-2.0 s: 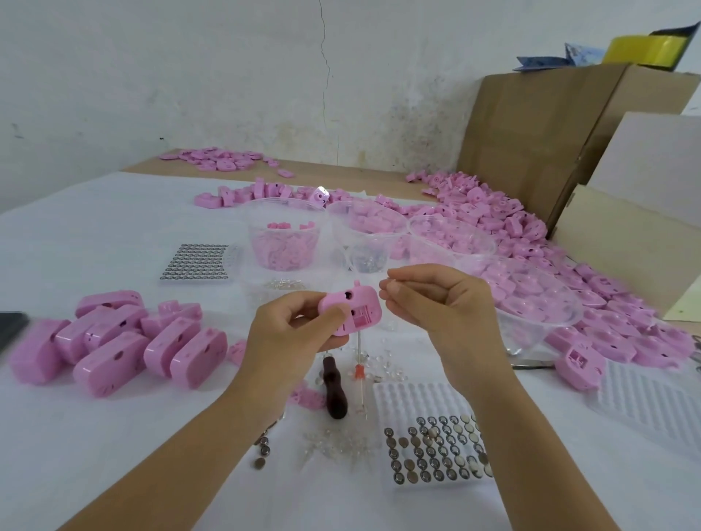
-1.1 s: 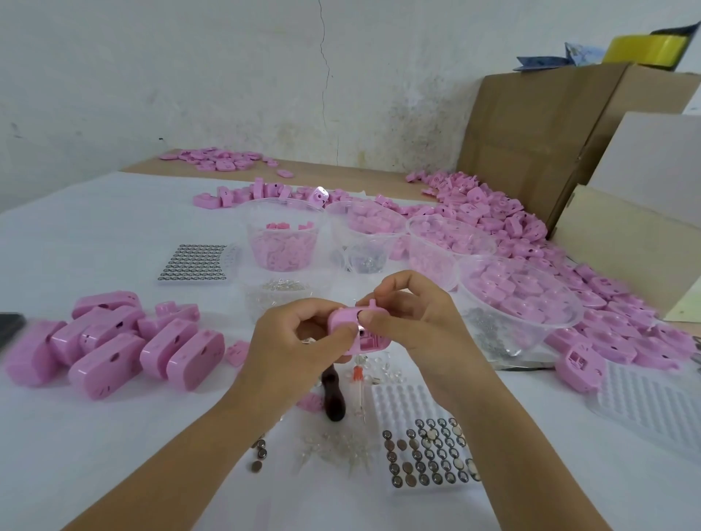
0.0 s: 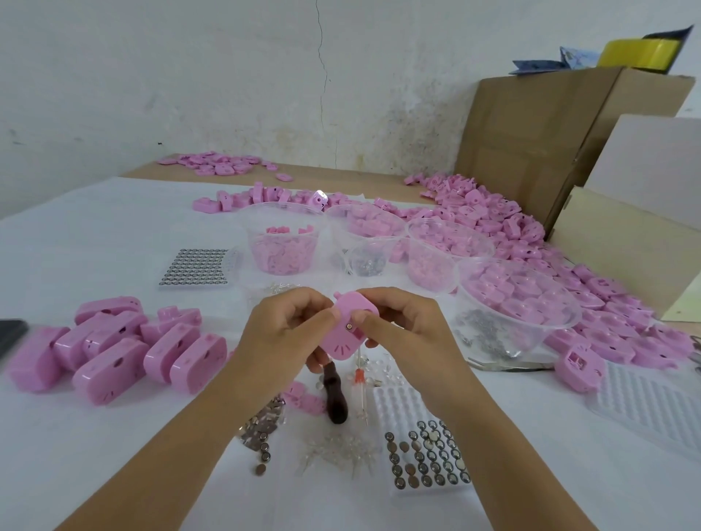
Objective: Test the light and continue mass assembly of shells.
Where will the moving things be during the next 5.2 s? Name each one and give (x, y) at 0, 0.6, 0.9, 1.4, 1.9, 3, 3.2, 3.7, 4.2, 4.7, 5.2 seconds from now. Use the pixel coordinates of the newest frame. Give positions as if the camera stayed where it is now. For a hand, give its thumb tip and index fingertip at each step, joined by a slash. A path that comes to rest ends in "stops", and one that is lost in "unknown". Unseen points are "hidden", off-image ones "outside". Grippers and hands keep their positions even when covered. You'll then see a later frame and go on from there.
pink toy camera shell: (347, 325) (366, 312) (367, 329) (368, 328) (353, 313) (344, 322) (346, 322) (346, 316) (341, 316) (331, 300) (299, 337)
left hand: (331, 309)/(339, 319) (376, 331)/(366, 299) (381, 354)/(367, 314) (380, 337)/(358, 319) (359, 317)/(348, 294) (349, 306)/(348, 322) (346, 297)/(349, 320) (352, 299)/(355, 316) (340, 294)/(349, 310) (344, 293)/(324, 289) (309, 249)/(303, 319)
right hand: (348, 314)/(337, 300) (374, 301)/(362, 312) (371, 308)/(346, 319) (368, 311)/(352, 324) (361, 298)/(341, 314) (327, 335)/(346, 317) (334, 339)/(346, 318) (344, 323)/(344, 264) (337, 327)/(337, 271) (331, 315)/(333, 297) (296, 339)/(331, 371)

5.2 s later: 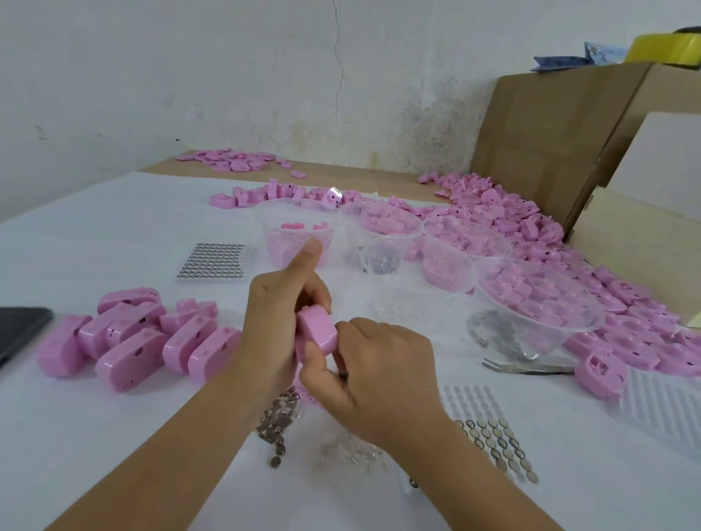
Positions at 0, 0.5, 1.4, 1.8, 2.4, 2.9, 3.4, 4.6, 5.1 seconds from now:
pink toy camera shell: (317, 332) (330, 292) (314, 326) (316, 321) (344, 286) (350, 289) (343, 287) (344, 289) (355, 293)
left hand: (329, 243)/(321, 314) (288, 235)/(338, 266) (321, 250)/(318, 309) (311, 239)/(321, 305) (350, 281)/(342, 259) (358, 304)/(348, 270) (347, 288)/(343, 269) (355, 298)/(347, 269) (363, 299)/(349, 263)
right hand: (314, 334)/(348, 367) (350, 279)/(356, 339) (306, 336)/(343, 356) (303, 338)/(337, 361) (359, 388)/(367, 388) (350, 444)/(358, 432) (362, 379)/(364, 381) (401, 346)/(392, 344) (380, 358)/(380, 357)

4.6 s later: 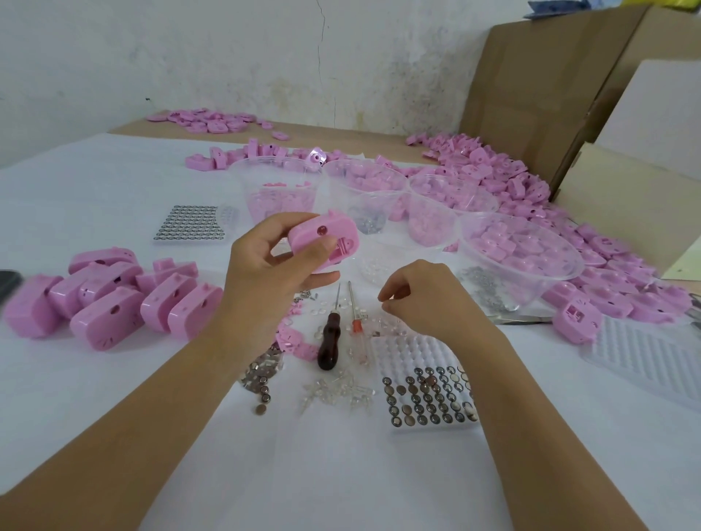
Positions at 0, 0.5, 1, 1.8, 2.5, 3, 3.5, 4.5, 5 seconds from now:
pink toy camera shell: (324, 239) (335, 243) (336, 241) (333, 236) (346, 250) (350, 259) (344, 250) (343, 253) (340, 259)
small clear plastic lens: hidden hidden (372, 324) (377, 240) (357, 248) hidden hidden hidden hidden
left hand: (335, 246)/(327, 219) (343, 249)/(329, 213) (346, 267)/(343, 220) (334, 238)/(326, 216) (350, 261)/(343, 224) (357, 276)/(353, 240) (351, 259)/(347, 233) (348, 256)/(346, 230) (340, 258)/(344, 238)
right hand: (386, 301)/(377, 300) (365, 313)/(364, 312) (373, 319)/(376, 320) (375, 237)/(380, 233) (355, 252)/(377, 246) (349, 263)/(346, 235) (345, 250)/(343, 225) (338, 259)/(332, 232) (331, 261)/(328, 244)

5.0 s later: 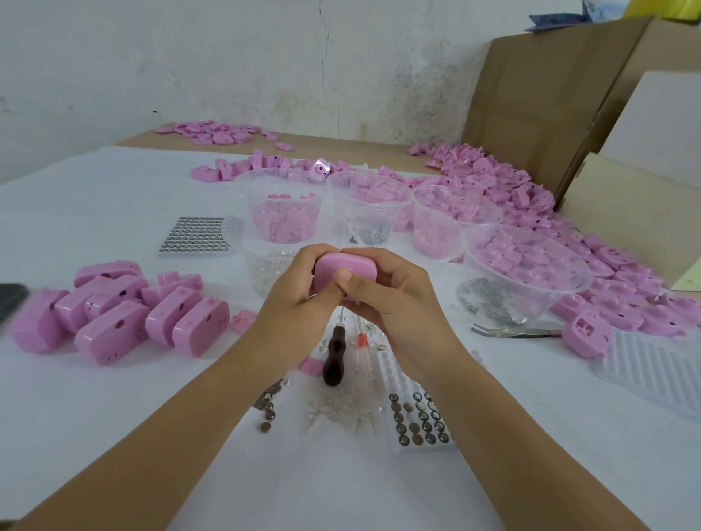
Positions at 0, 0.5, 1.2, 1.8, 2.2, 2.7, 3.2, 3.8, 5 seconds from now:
pink toy camera shell: (345, 273) (321, 270) (317, 271) (316, 284) (315, 284) (342, 339) (358, 350) (362, 355) (337, 284)
clear LED with wire legs: hidden hidden hidden (350, 415) (343, 364) (368, 288) (384, 288) (391, 290) (386, 257)
small clear plastic lens: hidden hidden (310, 257) (306, 270) (305, 271) (347, 326) (360, 335) (364, 339) hidden
left hand: (345, 272)/(350, 251) (327, 259)/(314, 252) (306, 235)/(325, 255) (295, 239)/(324, 268) (295, 239)/(324, 268) (363, 286)/(374, 297) (384, 293)/(398, 307) (388, 298)/(398, 315) (333, 256)/(373, 261)
right hand: (337, 274)/(333, 258) (353, 341)/(364, 343) (344, 417)/(340, 421) (346, 410)/(344, 412) (346, 359)/(348, 362) (372, 281)/(365, 280) (444, 216)/(365, 231) (432, 212)/(343, 232) (387, 248)/(391, 257)

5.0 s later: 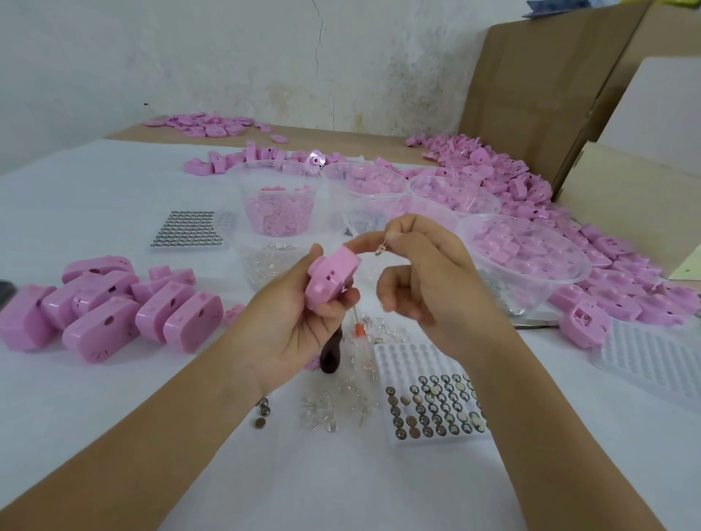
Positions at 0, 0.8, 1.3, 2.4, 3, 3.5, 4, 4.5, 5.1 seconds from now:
pink toy camera shell: (332, 277) (328, 300) (342, 285) (311, 238) (308, 224) (327, 247) stops
awl with dark wooden handle: (331, 349) (331, 349) (331, 349) (330, 342) (368, 289) (398, 258) (401, 253) (444, 300) (441, 302)
clear LED with wire legs: (381, 249) (344, 292) (352, 279) (330, 237) (328, 231) (333, 238) (337, 245) stops
left hand: (328, 248)/(368, 252) (318, 263)/(351, 308) (347, 269)/(357, 281) (323, 240)/(326, 222) (322, 239)/(321, 194) (348, 261)/(346, 217) (361, 277)/(354, 226) (346, 258)/(346, 240) (339, 256)/(354, 233)
right hand: (382, 240)/(387, 249) (346, 284)/(347, 288) (356, 259)/(357, 263) (346, 331)/(310, 321) (362, 286)/(351, 270) (361, 255)/(363, 236) (354, 239)/(355, 225) (389, 250)/(367, 256) (387, 264)/(366, 274)

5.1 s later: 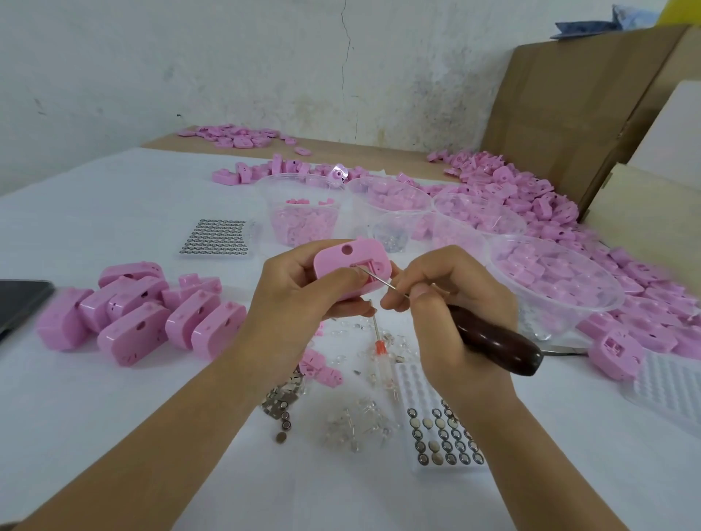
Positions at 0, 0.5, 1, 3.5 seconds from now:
awl with dark wooden handle: (480, 332) (486, 339) (483, 353) (495, 354)
left hand: (368, 274)/(385, 252) (368, 274)/(376, 242) (361, 274)/(370, 240) (356, 282)/(362, 245)
right hand: (418, 286)/(397, 295) (429, 285)/(400, 291) (427, 285)/(403, 292) (401, 299)/(384, 297)

